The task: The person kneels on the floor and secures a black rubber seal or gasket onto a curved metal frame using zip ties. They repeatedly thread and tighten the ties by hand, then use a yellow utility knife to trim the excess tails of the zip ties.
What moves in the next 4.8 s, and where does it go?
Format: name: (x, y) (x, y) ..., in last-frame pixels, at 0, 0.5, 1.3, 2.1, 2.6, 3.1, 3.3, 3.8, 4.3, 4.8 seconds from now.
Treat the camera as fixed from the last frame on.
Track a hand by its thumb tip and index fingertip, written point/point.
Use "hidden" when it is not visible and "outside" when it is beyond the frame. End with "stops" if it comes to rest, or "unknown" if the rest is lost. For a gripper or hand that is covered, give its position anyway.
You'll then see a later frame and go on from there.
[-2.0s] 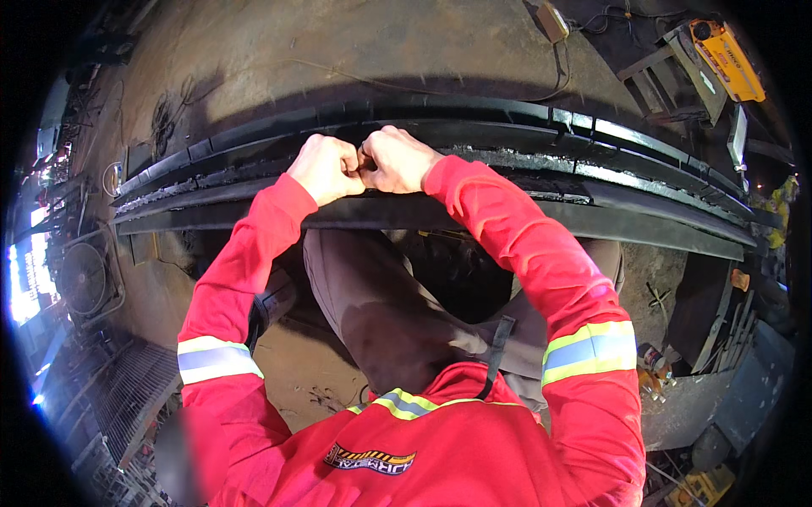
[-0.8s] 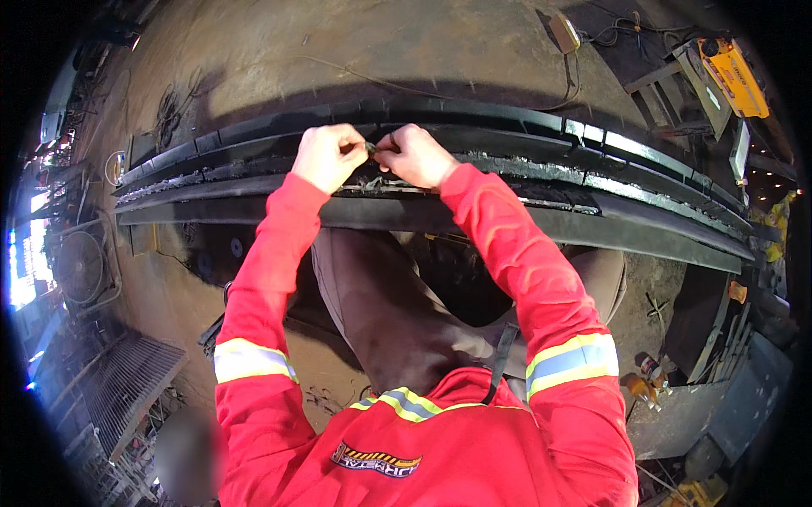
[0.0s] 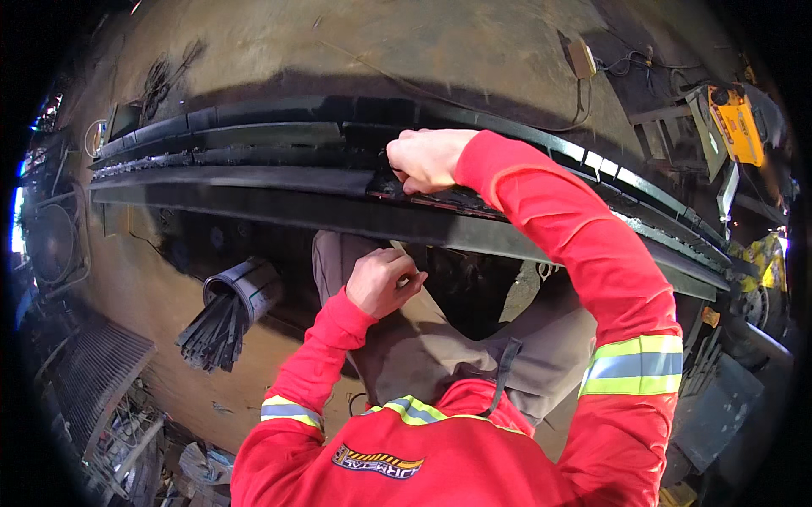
yellow and black utility knife: hidden hidden hidden hidden (473, 269) (415, 205) (405, 188) (467, 219) (530, 210) (587, 214)
long curved metal frame with black rubber seals: (438, 175) (438, 175) (438, 175) (438, 175) (479, 189) (485, 185) (484, 185) (522, 201) (557, 198) (557, 198)
left hand: (422, 275)/(408, 275) (414, 255)/(401, 259) (404, 243)/(400, 244) (456, 260)/(457, 247) (465, 283)/(471, 258) (399, 225)/(417, 190) (396, 203)/(410, 173) (447, 232)/(473, 204) (513, 217)/(538, 198) (567, 216)/(595, 211)
right hand: (411, 185)/(410, 174) (416, 179)/(418, 178) (429, 162)/(435, 166) (510, 344)/(519, 344) (542, 214)/(559, 202) (542, 195)/(564, 182) (542, 195)/(568, 180) (587, 213)/(603, 203) (496, 251)/(513, 220) (582, 210)/(572, 197)

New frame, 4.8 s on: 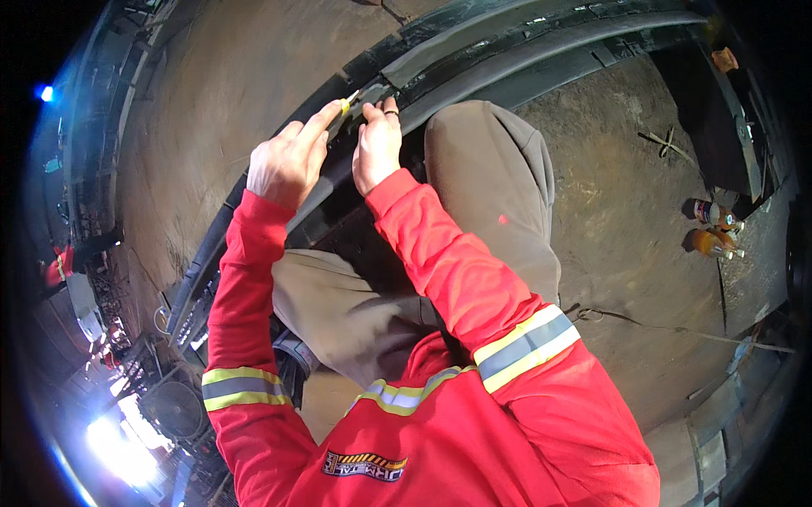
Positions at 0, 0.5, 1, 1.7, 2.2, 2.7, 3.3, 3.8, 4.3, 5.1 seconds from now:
yellow and black utility knife: (334, 118) (334, 117) (340, 116) (319, 108) (328, 117) (331, 120) (335, 129) (342, 114) (344, 114) (332, 116)
left hand: (319, 139)/(334, 109) (319, 139)/(336, 108) (324, 145)/(345, 108) (311, 116)/(325, 98) (312, 142)/(331, 109) (315, 147)/(337, 111) (320, 155)/(332, 124) (331, 139)/(344, 107) (332, 137)/(347, 106) (318, 137)/(332, 108)
right hand: (369, 107)/(389, 99) (368, 109)/(377, 102) (374, 109)/(375, 104) (374, 111)/(374, 102) (368, 113)/(372, 102) (370, 110)/(373, 102) (379, 108)/(381, 98) (375, 108)/(380, 97) (377, 106)/(383, 96) (386, 107)/(381, 100)

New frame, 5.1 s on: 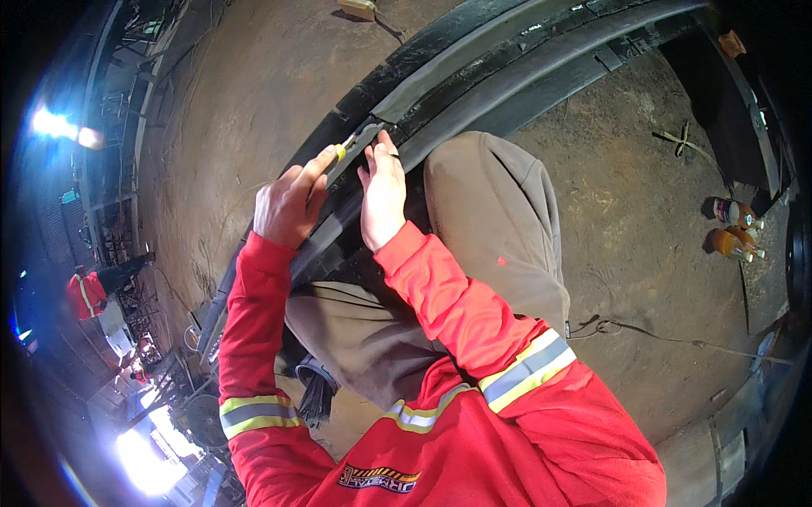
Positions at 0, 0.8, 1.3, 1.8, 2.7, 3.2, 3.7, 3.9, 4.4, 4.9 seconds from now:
yellow and black utility knife: (331, 158) (344, 151) (343, 235) (343, 226) (307, 194) (305, 199) (308, 198) (308, 200) (315, 191) (296, 218)
left hand: (320, 180)/(330, 151) (339, 172)/(346, 141) (345, 253)/(339, 231) (339, 242)/(337, 246) (299, 219)/(306, 191) (297, 221)/(306, 195) (298, 221)/(308, 194) (298, 223)/(307, 196) (307, 218)/(316, 188) (288, 240)/(294, 214)
right hand: (384, 143)/(382, 131) (394, 142)/(400, 127) (346, 201)/(333, 198) (345, 221)/(331, 219) (340, 229)/(338, 201) (348, 233)/(342, 207) (346, 237)/(342, 211) stops

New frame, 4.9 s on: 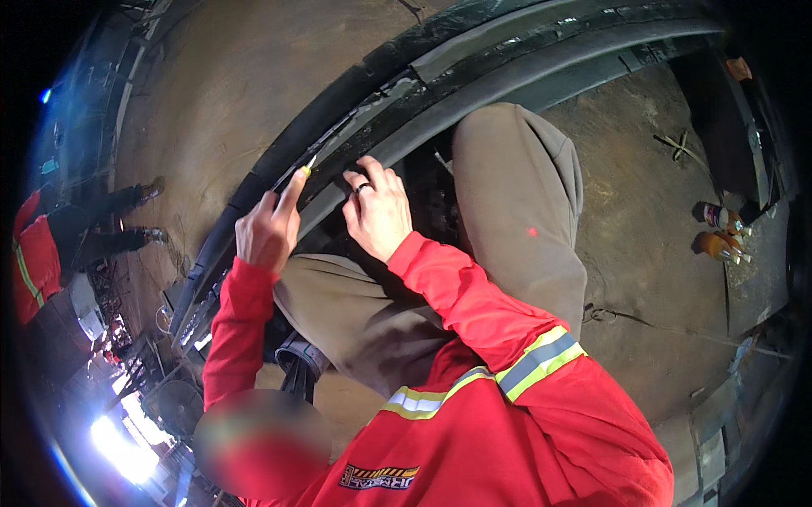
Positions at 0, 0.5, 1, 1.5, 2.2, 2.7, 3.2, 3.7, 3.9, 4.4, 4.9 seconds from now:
yellow and black utility knife: (301, 177) (352, 128) (358, 106) (354, 104) (311, 154) (359, 107) (354, 107) (359, 102) (365, 105) (290, 197) (277, 236)
left hand: (288, 203)/(301, 171) (335, 158)/(353, 121) (331, 142)/(366, 102) (324, 132)/(365, 101) (308, 169)/(323, 125) (339, 129)/(363, 97) (326, 140)/(358, 99) (336, 128)/(364, 92) (346, 126)/(375, 93) (288, 206)/(291, 193) (258, 236)/(275, 221)
right hand: (353, 202)/(351, 177) (378, 163)/(387, 131) (382, 151)/(401, 116) (376, 156)/(390, 122) (387, 152)/(397, 118) (387, 152)/(395, 121) (389, 152)/(397, 120) (386, 155)/(393, 124) (392, 150)/(400, 119) (398, 124)/(415, 93) (421, 70)/(413, 86)

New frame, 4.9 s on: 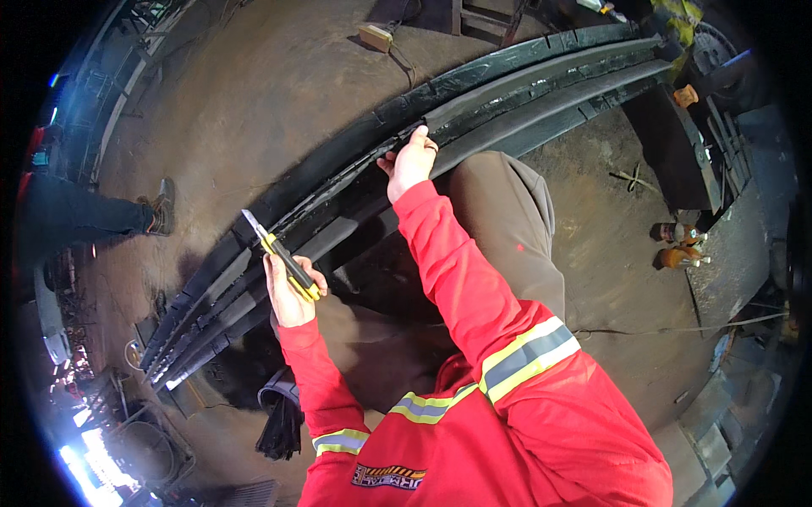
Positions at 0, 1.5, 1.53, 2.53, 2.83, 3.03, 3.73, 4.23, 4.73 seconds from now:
yellow and black utility knife: (287, 262) (257, 271) (256, 271) (269, 275) (264, 266) (262, 266) (253, 270) stops
left hand: (270, 259)/(285, 247) (254, 278)/(242, 262) (254, 279)/(242, 263) (265, 293)/(256, 276) (256, 273)/(248, 265) (247, 271)/(240, 263) (316, 208)/(316, 201) (327, 224)/(323, 216) (295, 240)/(295, 232)
right hand: (421, 124)/(412, 138) (415, 131)/(416, 136) (415, 131)/(416, 136) (420, 137)/(422, 141) (414, 133)/(419, 143) (417, 134)/(419, 148) (421, 153)/(419, 159) (393, 272)/(405, 272) (384, 203)/(386, 210)

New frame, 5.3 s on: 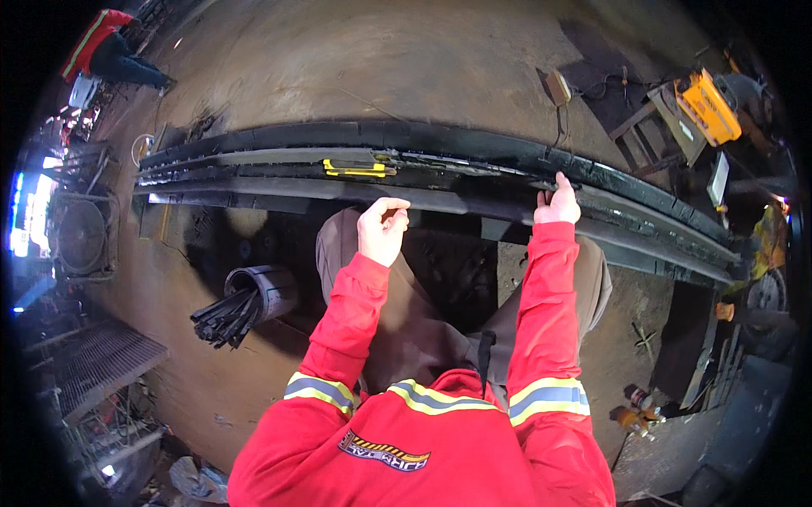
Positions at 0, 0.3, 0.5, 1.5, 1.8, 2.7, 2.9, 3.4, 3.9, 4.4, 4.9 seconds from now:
yellow and black utility knife: (358, 169) (358, 169) (358, 169) (358, 169) (358, 169) (358, 169) (358, 169) (358, 169) (362, 168) (361, 172) (381, 211)
left hand: (401, 212)/(406, 205) (416, 207)/(421, 203) (418, 206)/(424, 202) (417, 195)/(421, 190) (404, 194)/(406, 185) (392, 159)/(386, 163) (396, 161)/(387, 162) (395, 164)/(385, 164) (362, 172)/(353, 165) (356, 178)/(351, 166) (366, 215)/(365, 199)
right hand: (559, 172)/(558, 182) (571, 170)/(566, 184) (575, 173)/(572, 187) (574, 162)/(577, 167) (569, 166)/(562, 180) (493, 177)/(485, 175) (490, 180)/(483, 174) (485, 186)/(480, 178) (472, 184)/(469, 177) (468, 190)/(466, 184) (391, 206)/(386, 199)

